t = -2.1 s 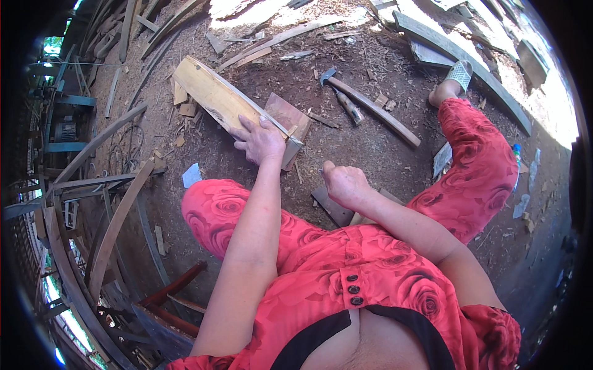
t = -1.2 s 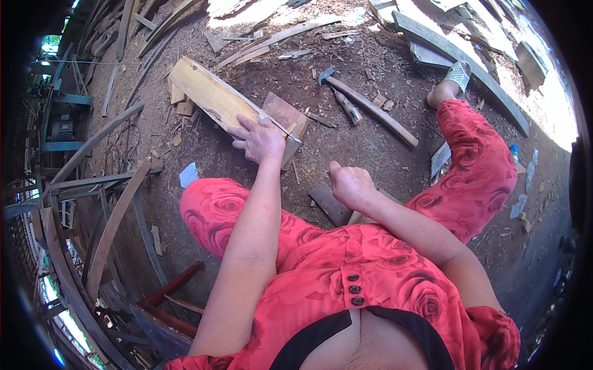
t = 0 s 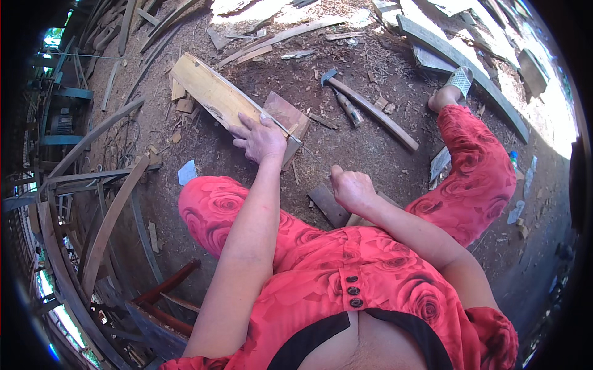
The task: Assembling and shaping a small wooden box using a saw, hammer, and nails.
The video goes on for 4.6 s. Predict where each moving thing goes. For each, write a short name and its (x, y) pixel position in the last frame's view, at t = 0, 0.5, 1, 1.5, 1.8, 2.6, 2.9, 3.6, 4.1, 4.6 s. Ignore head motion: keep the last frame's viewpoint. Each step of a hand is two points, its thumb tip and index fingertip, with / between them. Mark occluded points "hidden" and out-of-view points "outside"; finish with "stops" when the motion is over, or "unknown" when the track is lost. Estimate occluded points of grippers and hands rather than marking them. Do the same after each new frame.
narrow hand saw: (301, 143) (295, 137) (283, 123) (292, 133) (304, 144) (269, 116) (277, 119) (300, 142) (302, 141) (295, 139)
right hand: (337, 181)/(337, 177) (332, 175)/(333, 170) (324, 165)/(325, 160) (329, 180)/(329, 175) (334, 177)/(339, 172) (320, 161)/(320, 157) (325, 164)/(326, 159) (335, 175)/(334, 170) stops

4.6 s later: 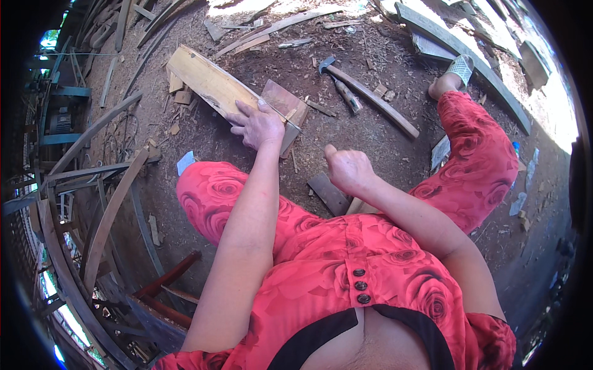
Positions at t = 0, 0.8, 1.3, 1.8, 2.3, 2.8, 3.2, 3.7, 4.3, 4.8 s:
small wooden box: (233, 95) (241, 97) (246, 100) (230, 99) (225, 101) (221, 103) (217, 100) (207, 100) (198, 102) (205, 97)
narrow hand saw: (293, 126) (411, 51) (411, 40) (364, 51) (393, 82) (390, 88) stops
left hand: (261, 104)/(236, 104) (274, 111)/(234, 100) (262, 113)/(231, 93) (249, 125)/(251, 125) (272, 151)/(270, 144) (273, 149)/(268, 143) (276, 151)/(271, 147) (143, 265)/(124, 249) (246, 234)/(246, 227) (249, 227)/(247, 223)
right hand: (333, 161)/(333, 156) (418, 101)/(429, 105) (409, 95)/(413, 93) (374, 80)/(379, 78) (400, 102)/(407, 95) (287, 122)/(270, 112) (295, 138)/(269, 139) (303, 126)/(272, 126) (303, 129)/(284, 122) (310, 133)/(294, 118)

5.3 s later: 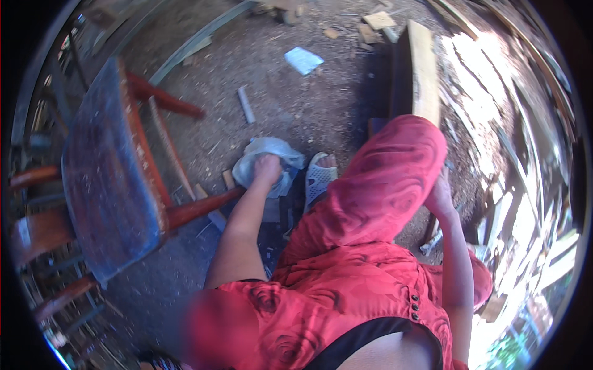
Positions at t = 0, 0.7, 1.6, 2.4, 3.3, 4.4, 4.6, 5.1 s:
small wooden box: (416, 79) (422, 99) (416, 94) (411, 93) (423, 96) (427, 96) (427, 90) (416, 91)
small metal nail: hidden hidden (391, 143) (401, 156) (411, 155) hidden hidden hidden
left hand: (275, 165)/(274, 164) (254, 165)/(253, 159) (395, 136)/(395, 135) (400, 154)/(400, 153) (412, 154)/(411, 153) (406, 161)/(422, 135) (410, 157)/(428, 131) (399, 170)/(395, 153)
right hand: (416, 184)/(418, 166) (412, 179)/(410, 155) (420, 183)/(416, 159) (425, 189)/(418, 166) (421, 173)/(418, 155) (409, 157)/(409, 158) (410, 156)/(410, 154) (420, 157)/(419, 156)

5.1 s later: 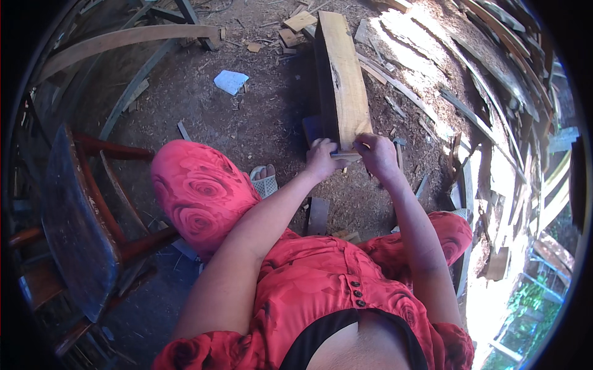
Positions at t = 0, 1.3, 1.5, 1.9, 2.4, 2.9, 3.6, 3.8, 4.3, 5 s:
left hand: (344, 163)/(337, 148) (357, 160)/(357, 151) (357, 160)/(357, 152) (356, 161)/(354, 155) (354, 156)/(352, 147) (355, 155)/(352, 151) (350, 153)/(337, 138) (353, 160)/(346, 150) (357, 157)/(354, 144) (356, 154)/(353, 152)

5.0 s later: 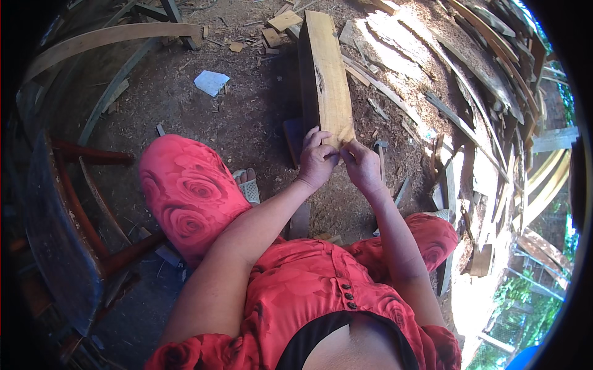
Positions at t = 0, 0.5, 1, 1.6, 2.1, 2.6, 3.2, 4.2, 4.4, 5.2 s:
wooden-handled hammer: (382, 159) (382, 159) (382, 159) (382, 159) (382, 159) (382, 159) (382, 159) (382, 159) (382, 159) (408, 168)
right hand: (344, 151)/(346, 153) (344, 151)/(346, 152) (345, 151)/(347, 150) (342, 152)/(345, 152) (341, 151)/(345, 152) (341, 151)/(344, 151) (347, 150)/(347, 149) (344, 146)/(346, 143) (382, 154)/(385, 149) (378, 192)/(382, 185)

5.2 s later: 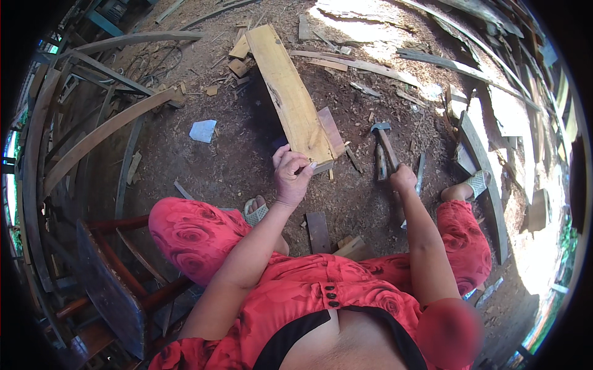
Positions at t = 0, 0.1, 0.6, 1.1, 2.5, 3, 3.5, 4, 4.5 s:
wooden-handled hammer: (389, 151) (391, 150) (381, 131) (341, 169) (348, 167) (352, 166) (353, 167) (345, 169) (346, 165)
left hand: (312, 166)/(307, 166) (313, 165)/(307, 166) (315, 163)/(309, 164) (316, 161)/(311, 163) (316, 164)/(311, 162) (313, 167)/(308, 158) (305, 155)/(294, 135) (309, 156)/(296, 133) (309, 155)/(299, 134)
right hand: (397, 176)/(400, 166) (400, 173)/(404, 168) (389, 165)/(388, 145) (374, 191)/(374, 168) (379, 196)/(379, 171) (379, 194)/(379, 169) (378, 196)/(380, 172) (371, 196)/(370, 168) (373, 192)/(370, 164)

